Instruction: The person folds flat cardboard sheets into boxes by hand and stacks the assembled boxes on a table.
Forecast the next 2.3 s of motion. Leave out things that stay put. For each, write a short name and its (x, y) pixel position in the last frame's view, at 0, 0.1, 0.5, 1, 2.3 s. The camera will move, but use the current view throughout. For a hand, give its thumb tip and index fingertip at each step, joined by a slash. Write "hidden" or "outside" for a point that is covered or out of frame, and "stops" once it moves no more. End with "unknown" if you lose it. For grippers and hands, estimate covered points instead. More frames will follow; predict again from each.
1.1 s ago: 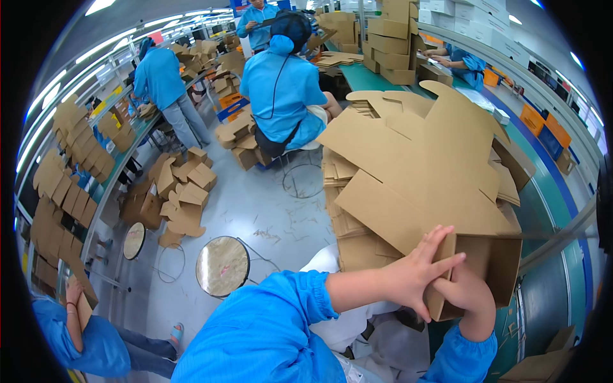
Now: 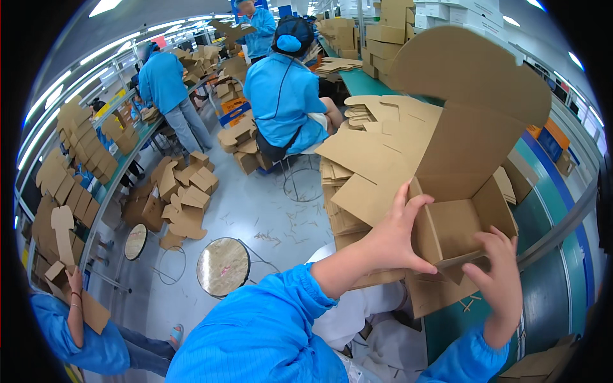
brown cardboard box with open lid: (464, 215) (456, 211) (453, 208) (441, 198) hidden
left hand: (428, 274)/(429, 200) (425, 272)/(421, 204) (428, 268)/(420, 206) (414, 245)/(397, 222) (311, 218)/(314, 197)
right hand: (462, 267)/(482, 241) (454, 261)/(471, 243) (450, 258)/(470, 246) (429, 251)/(445, 231) unknown

